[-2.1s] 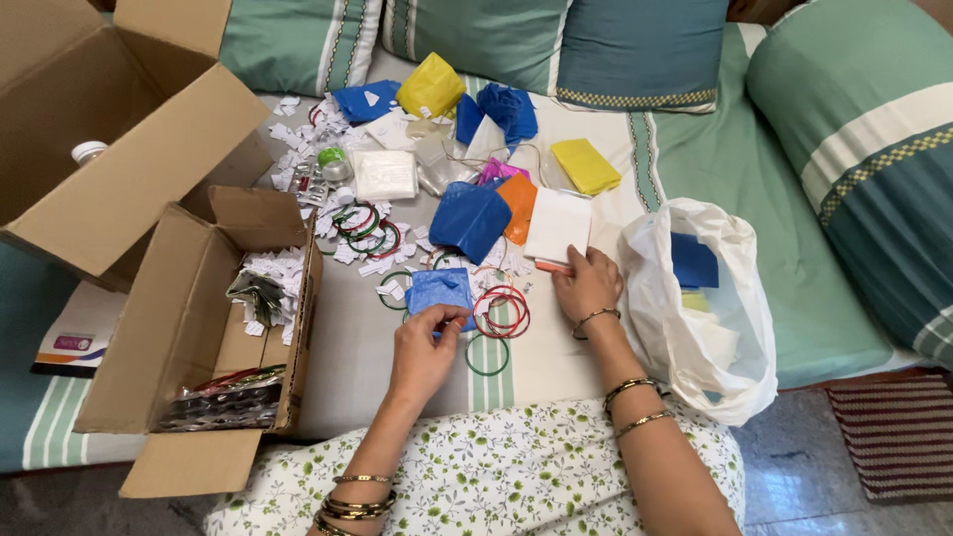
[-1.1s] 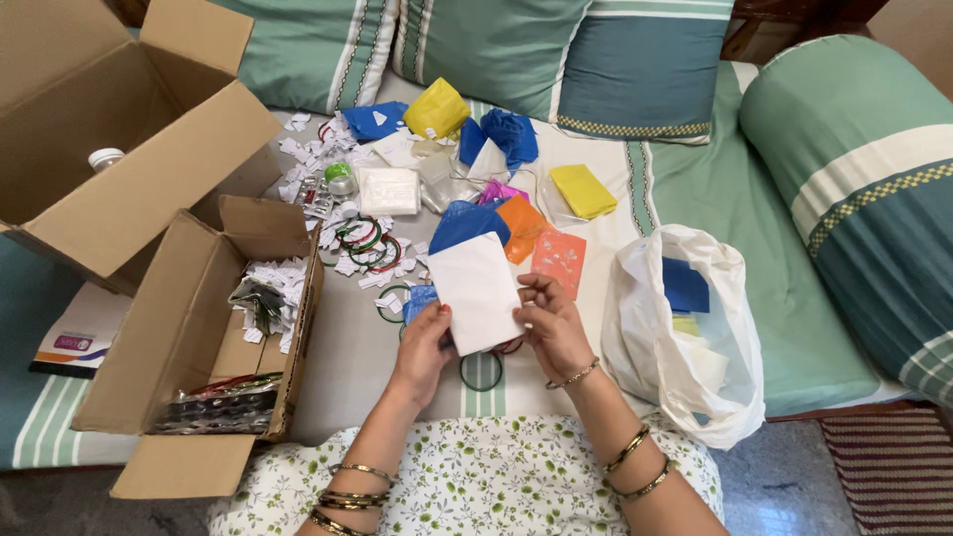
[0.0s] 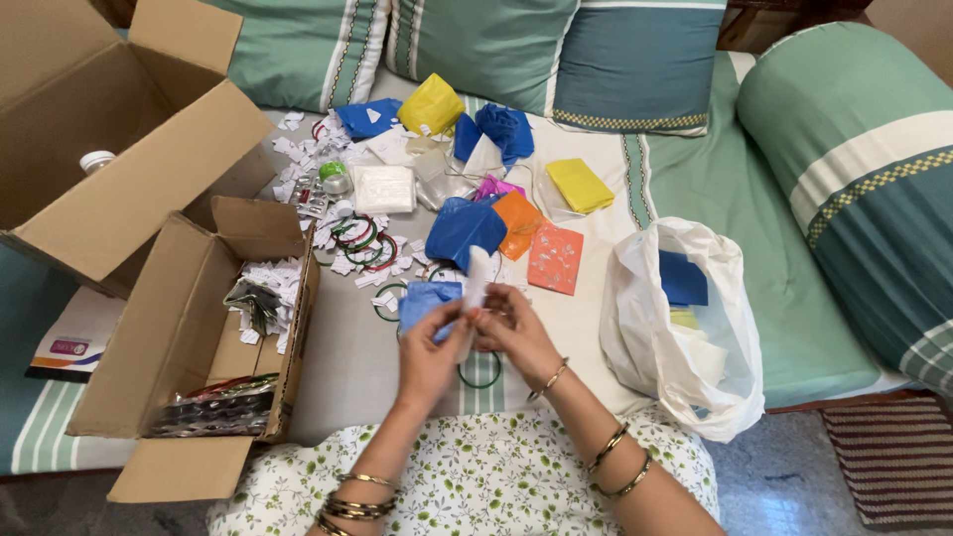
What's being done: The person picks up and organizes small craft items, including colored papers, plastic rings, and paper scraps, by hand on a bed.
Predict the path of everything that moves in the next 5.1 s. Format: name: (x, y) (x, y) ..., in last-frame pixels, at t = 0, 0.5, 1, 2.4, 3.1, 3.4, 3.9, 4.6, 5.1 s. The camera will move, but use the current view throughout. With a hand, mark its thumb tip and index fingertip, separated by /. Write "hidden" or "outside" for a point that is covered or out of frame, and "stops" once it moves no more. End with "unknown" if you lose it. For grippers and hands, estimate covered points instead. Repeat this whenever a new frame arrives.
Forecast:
folded white sheet: (476, 283) (479, 292) (468, 298) (456, 297) (502, 268) (779, 268) (664, 304) (680, 282) (668, 281)
left hand: (469, 318)/(467, 304) (484, 327)/(456, 280) (422, 300)/(435, 288) (432, 302)/(436, 285) (443, 311)/(441, 296) (443, 306)/(448, 297) (443, 311)/(448, 301) (437, 308)/(443, 298) (436, 309)/(441, 299)
right hand: (481, 312)/(488, 291) (489, 319)/(479, 298) (506, 302)/(517, 285) (488, 304)/(515, 270) (536, 283)/(564, 249) (803, 282)/(830, 266) (688, 310)/(687, 297) (650, 301)/(693, 282) (629, 323)/(663, 288)

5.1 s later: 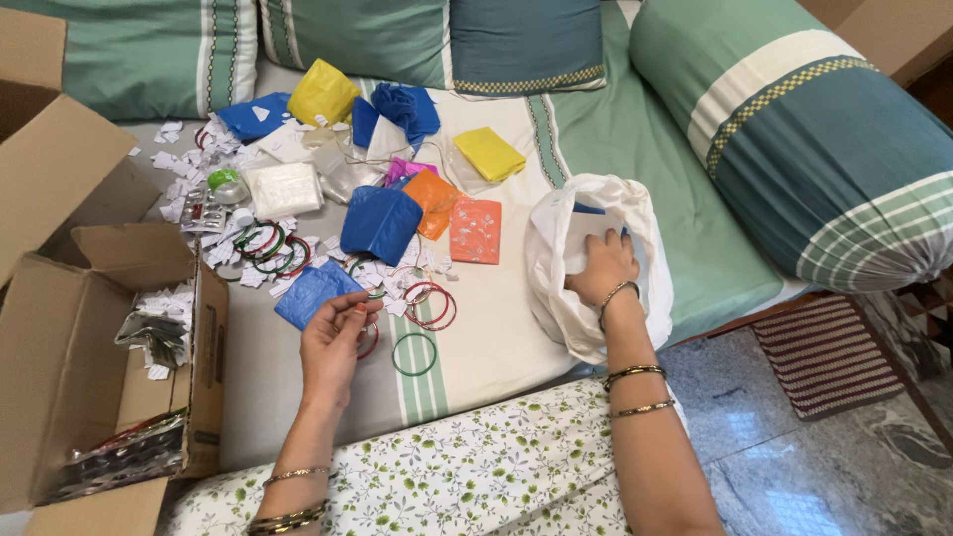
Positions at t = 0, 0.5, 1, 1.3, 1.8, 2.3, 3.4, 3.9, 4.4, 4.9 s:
folded light blue plastic sheet: (317, 293) (317, 293) (317, 293) (319, 303) (329, 295) (341, 287) (347, 293) (378, 299) (401, 307) (373, 290)
left hand: (361, 307)/(366, 296) (349, 306)/(357, 294) (293, 330)/(295, 309) (285, 331)/(286, 308) (302, 327)/(302, 304) (320, 322)/(331, 307) (333, 309)/(322, 310) (341, 323)/(342, 299) (355, 317)/(327, 301) (391, 314)/(373, 301)
right hand: (561, 282)/(587, 243) (580, 260)/(591, 220) (418, 314)/(406, 304) (401, 336)/(392, 327) (399, 340)/(390, 332) (391, 343)/(382, 334) (399, 311)/(401, 293) (414, 285)/(414, 285) (408, 309)/(413, 279) (398, 324)/(384, 292)

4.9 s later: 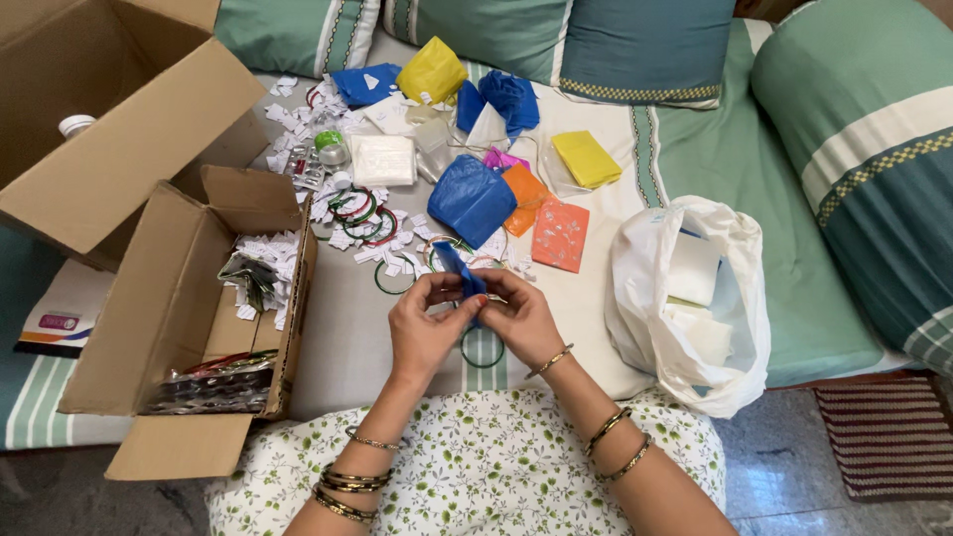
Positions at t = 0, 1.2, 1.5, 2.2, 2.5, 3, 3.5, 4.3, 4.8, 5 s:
folded light blue plastic sheet: (459, 270) (473, 268) (478, 287) (466, 311) (476, 294) (548, 271) (704, 255) (680, 249) (687, 261) (687, 261)
left hand: (477, 297)/(460, 281) (476, 301)/(464, 293) (452, 293)/(449, 289) (449, 290)/(457, 284) (451, 295)/(444, 272) (439, 283)/(441, 272) (440, 283)/(443, 273) (433, 281)/(437, 272) (418, 281)/(424, 272) (418, 283)/(425, 274)
right hand: (480, 308)/(472, 274) (497, 306)/(474, 283) (504, 287)/(525, 234) (482, 316)/(481, 278) (497, 297)/(498, 288) (569, 279)/(572, 259) (716, 268)/(719, 257) (672, 269)/(685, 255) (634, 262)/(631, 249) (526, 277)/(520, 269)

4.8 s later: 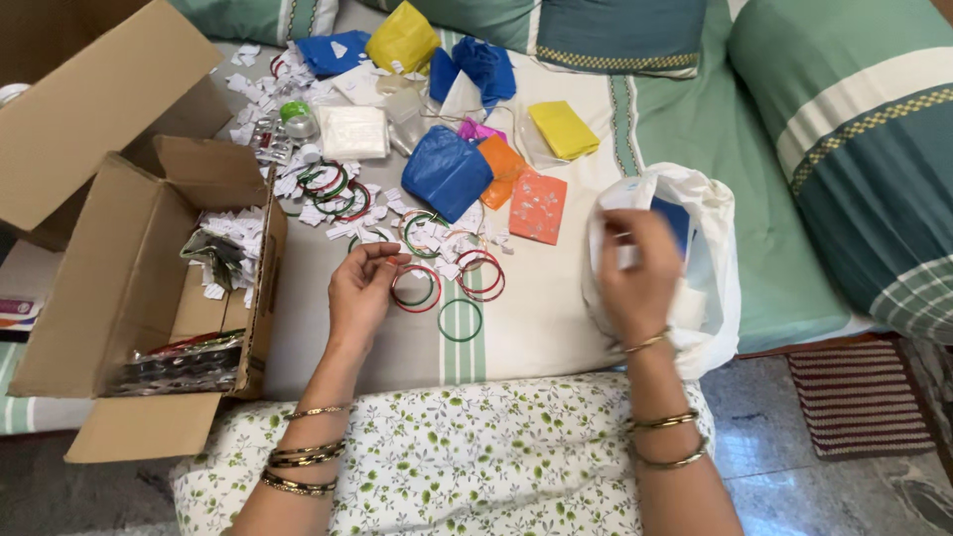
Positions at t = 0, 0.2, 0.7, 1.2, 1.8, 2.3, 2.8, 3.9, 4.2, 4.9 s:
small open cardboard box: (179, 283) (179, 283) (179, 283) (179, 283) (179, 283) (179, 283) (161, 291) (180, 291) stops
white paper scrap: hidden hidden (446, 269) (431, 265) (392, 244) hidden hidden hidden hidden hidden
left hand: (392, 259)/(397, 249) (392, 260)/(398, 251) (406, 267)/(410, 256) (418, 276)/(418, 262) (391, 246)/(390, 242) (197, 247)/(194, 239) (250, 273)/(235, 267) (418, 281)/(418, 270) (415, 281)/(416, 270) (416, 262)/(413, 256)
right hand: (609, 231)/(607, 218) (501, 250)/(495, 242) (451, 281)/(454, 264) (452, 274)/(454, 266) (444, 271)/(448, 257) (446, 272)/(446, 264) (473, 259)/(467, 253) (444, 281)/(449, 267) (448, 277)/(448, 271) (436, 268)/(440, 256)

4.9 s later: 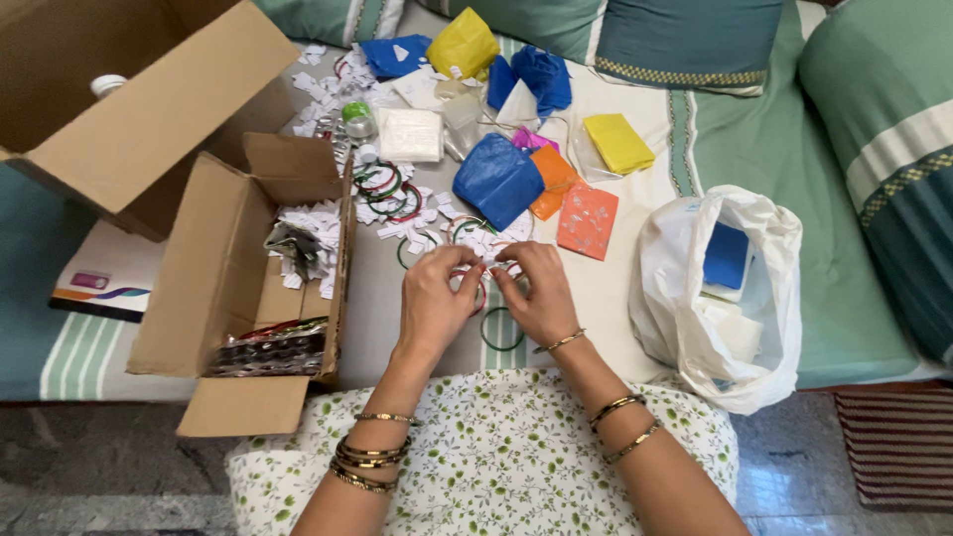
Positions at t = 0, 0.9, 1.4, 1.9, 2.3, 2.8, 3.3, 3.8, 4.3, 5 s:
white paper scrap: hidden hidden hidden hidden (536, 246) (488, 271) (468, 269) (366, 204) hidden hidden
left hand: (479, 265)/(476, 259) (295, 221)/(278, 182) (462, 268)/(475, 250) (443, 274)/(458, 256) (464, 275)/(473, 258) (480, 279)/(478, 268) (473, 271)/(472, 270) (355, 210)/(355, 197) (302, 200)/(309, 192) (485, 282)/(489, 270)
right hand: (496, 273)/(501, 261) (524, 259)/(525, 256) (510, 279)/(536, 230) (551, 262)/(551, 232) (541, 256)/(538, 239) (498, 287)/(489, 261) (501, 282)/(498, 262) (511, 278)/(508, 266) (517, 276)/(513, 266) (516, 320)/(513, 305)

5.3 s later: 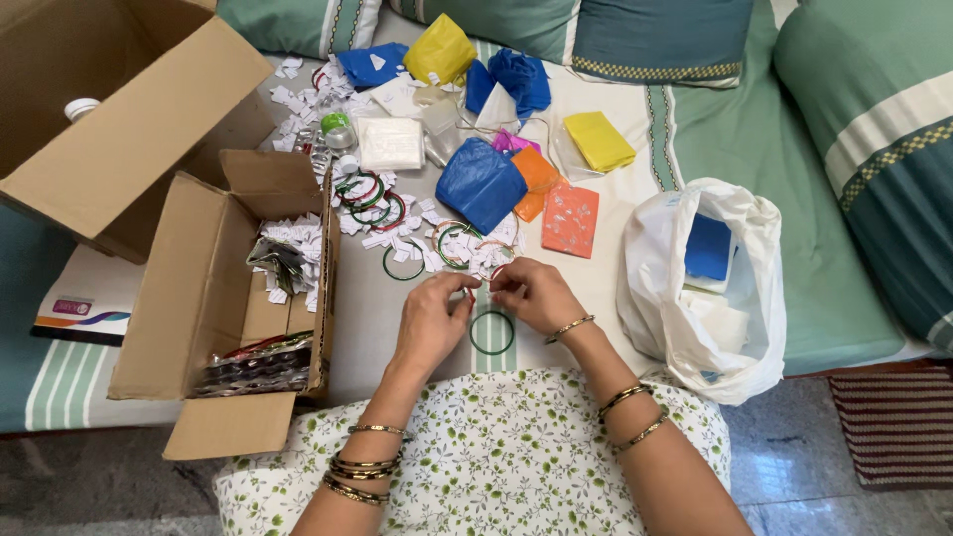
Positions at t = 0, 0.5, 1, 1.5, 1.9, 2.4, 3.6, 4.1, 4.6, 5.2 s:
white paper scrap: (490, 292) (482, 290) (476, 287) (354, 234) hidden hidden hidden hidden hidden hidden
white paper scrap: hidden hidden hidden hidden hidden hidden hidden (489, 266) (476, 281) (474, 276)
left hand: (469, 296)/(476, 281) (475, 295)/(474, 283) (469, 289)/(467, 283) (342, 242)/(339, 236) (276, 244)/(275, 245) (302, 234)/(294, 204) (446, 284)/(460, 270) (453, 284)/(462, 273) (467, 284)/(464, 278) (465, 283)/(464, 277)
right hand: (498, 299)/(496, 289) (493, 295)/(492, 290) (492, 291)/(493, 288) (505, 280)/(504, 276) (504, 282)/(503, 277) (530, 266)/(529, 258) (486, 293)/(482, 264) (496, 274)/(494, 267) (487, 284)/(481, 276) (487, 285)/(483, 278)

